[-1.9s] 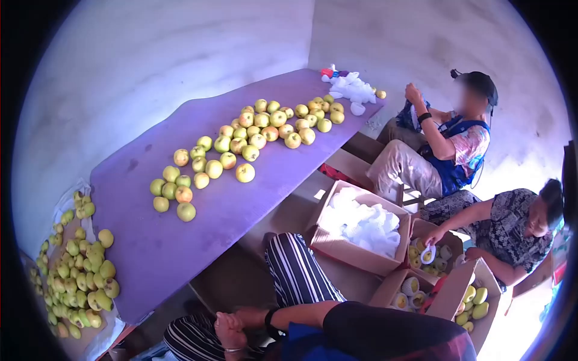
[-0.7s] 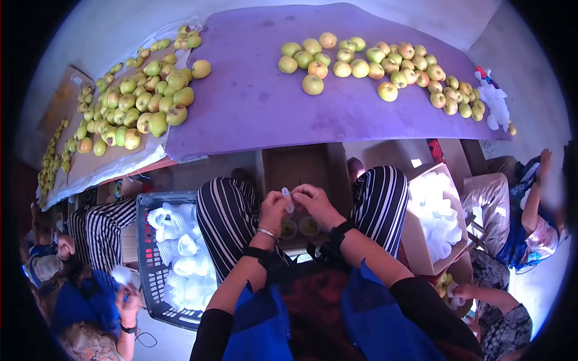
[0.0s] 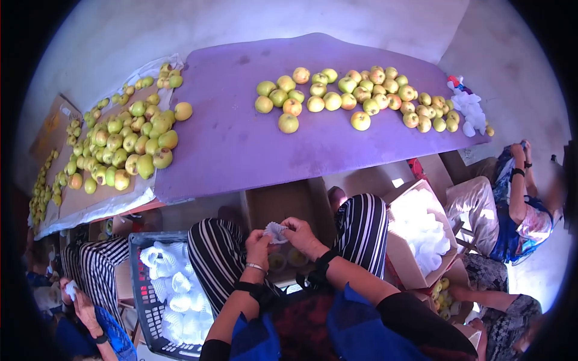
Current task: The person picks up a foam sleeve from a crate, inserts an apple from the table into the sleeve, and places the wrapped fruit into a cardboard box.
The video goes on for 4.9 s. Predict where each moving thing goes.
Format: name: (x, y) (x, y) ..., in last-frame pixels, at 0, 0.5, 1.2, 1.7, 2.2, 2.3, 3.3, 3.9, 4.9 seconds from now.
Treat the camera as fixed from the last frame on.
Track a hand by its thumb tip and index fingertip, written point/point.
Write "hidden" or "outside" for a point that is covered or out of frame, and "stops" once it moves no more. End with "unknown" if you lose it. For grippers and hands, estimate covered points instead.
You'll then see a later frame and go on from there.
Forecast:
yellow-green apple: (360, 121) (360, 121) (333, 143) (280, 227) (280, 224) (279, 228) (273, 231) (274, 231) (281, 232)
right hand: (281, 231)/(280, 228) (360, 131)/(366, 125) (344, 145)/(333, 135) (287, 228)/(277, 219) (282, 231)/(278, 219) (282, 238)/(278, 221) (283, 231)/(284, 217) (286, 230)/(285, 221) (283, 238)/(280, 218)

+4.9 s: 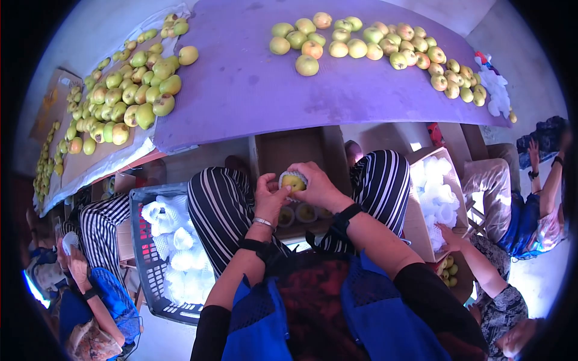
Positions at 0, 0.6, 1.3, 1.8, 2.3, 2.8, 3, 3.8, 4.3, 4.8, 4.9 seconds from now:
yellow-green apple: (293, 184) (286, 183) (288, 185) (291, 183) (289, 180) (278, 180) (285, 181) (291, 175) (281, 181) (295, 197) (296, 191)
white foam net sleeve: (292, 181) (287, 181) (293, 180) (297, 179) (288, 177) (277, 176) (284, 180) (293, 179) (282, 183) (292, 199) (292, 194)
left hand: (285, 186)/(280, 178) (283, 179)/(281, 173) (277, 178)/(282, 173) (283, 180)/(284, 170) (286, 184)/(285, 172) (267, 176)/(277, 168) (274, 177)/(279, 167) (274, 177)/(281, 163) (263, 175)/(279, 168) (275, 175)/(289, 182) (268, 174)/(283, 180)
right hand: (294, 192)/(293, 168) (303, 171)/(305, 159) (311, 165)/(312, 165) (307, 171)/(307, 168) (293, 186)/(291, 174) (293, 202)/(289, 194) (304, 183)/(301, 169) (309, 168)/(304, 169) (303, 178)/(303, 174) (299, 202)/(288, 181) (300, 192)/(291, 175)

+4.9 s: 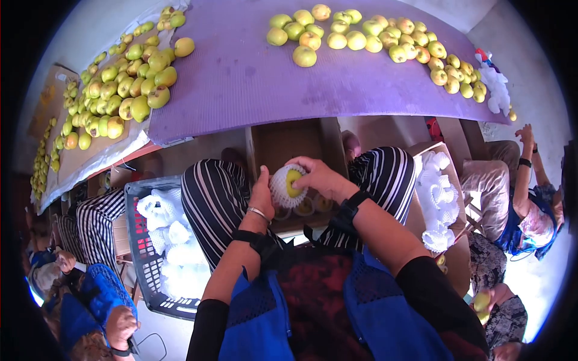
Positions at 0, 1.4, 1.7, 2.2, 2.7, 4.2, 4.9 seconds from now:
white foam net sleeve: hidden hidden hidden hidden hidden (142, 205) (264, 182)
left hand: (264, 166)/(279, 173) (285, 164)/(291, 166) (288, 163)/(292, 165) (295, 169)/(299, 171) (220, 195)/(239, 185) (138, 197)/(145, 183) (261, 178)/(271, 177)
right hand: (295, 185)/(287, 168) (298, 191)/(299, 183) (298, 189)/(299, 180) (302, 181)/(299, 177) (271, 165)/(266, 162) (289, 184)/(287, 186) (410, 243)/(411, 241)

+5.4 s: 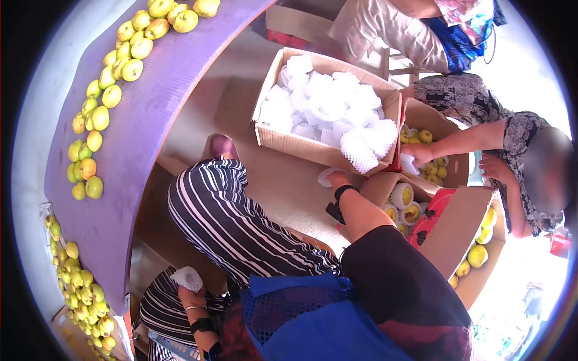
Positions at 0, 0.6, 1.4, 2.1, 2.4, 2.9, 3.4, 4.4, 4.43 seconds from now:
flattened white foam sleeve: (328, 177) (312, 187) hidden hidden hidden hidden hidden hidden hidden
bunch of white foam sleeves: hidden hidden (324, 109) (324, 109) (324, 109) (319, 97) (312, 92) (309, 55) (309, 54)
left hand: (182, 276)/(185, 271) (196, 283)/(189, 274) (186, 270)/(189, 265) (200, 276)/(196, 270) (187, 269)/(189, 263) (186, 267)/(188, 261) (185, 264)/(187, 259) (181, 268)/(182, 261) (181, 267)/(182, 262)
right hand: (331, 184)/(330, 176) (315, 182)/(321, 181) (355, 142)/(360, 100) (331, 130)/(323, 120) (331, 123)/(324, 113) (332, 116)/(332, 95) (326, 119)/(321, 92) (321, 92)/(317, 59) (321, 92)/(316, 60)

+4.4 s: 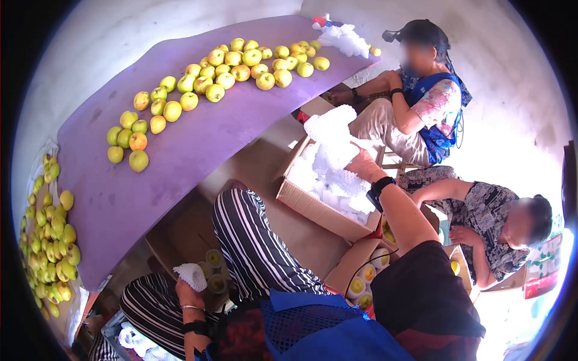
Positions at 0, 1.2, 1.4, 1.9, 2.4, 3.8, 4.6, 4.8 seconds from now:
white foam net sleeve: (191, 276) hidden hidden hidden hidden outside (137, 350) (148, 290)
bunch of white foam sleeves: (332, 140) (92, 311) outside outside outside (146, 346) hidden hidden
right hand: (340, 168)/(342, 145) outside outside outside outside (184, 357)/(163, 329) (177, 317)/(172, 316) (165, 294)/(160, 290)

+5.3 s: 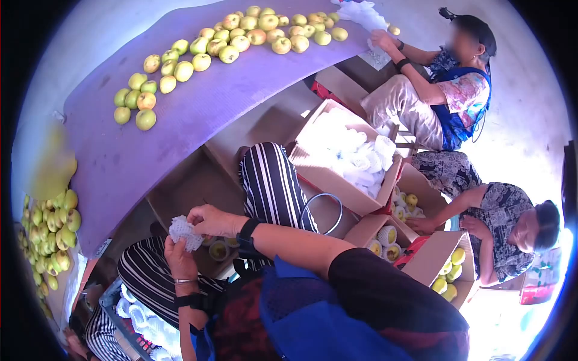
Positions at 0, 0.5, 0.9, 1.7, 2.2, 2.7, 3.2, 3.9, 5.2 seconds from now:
white foam net sleeve: (185, 233) (187, 219) (193, 231) (182, 217) (182, 236) (179, 238) (186, 246) hidden (177, 234)
left hand: (182, 239)/(179, 228) (176, 243)/(174, 238) (182, 235)/(188, 228) (177, 241)/(170, 222) (173, 236)/(171, 226) (175, 234)/(172, 226) (160, 235)/(172, 243) (170, 241)/(180, 255) (169, 238)/(170, 236)
right hand: (194, 228)/(190, 225) (195, 199)/(191, 198) (188, 215)/(183, 215) (195, 205)/(192, 207) (187, 239)/(184, 212) (197, 256)/(193, 251) (195, 254)/(199, 246) (195, 256)/(196, 252) (189, 229)/(186, 206)

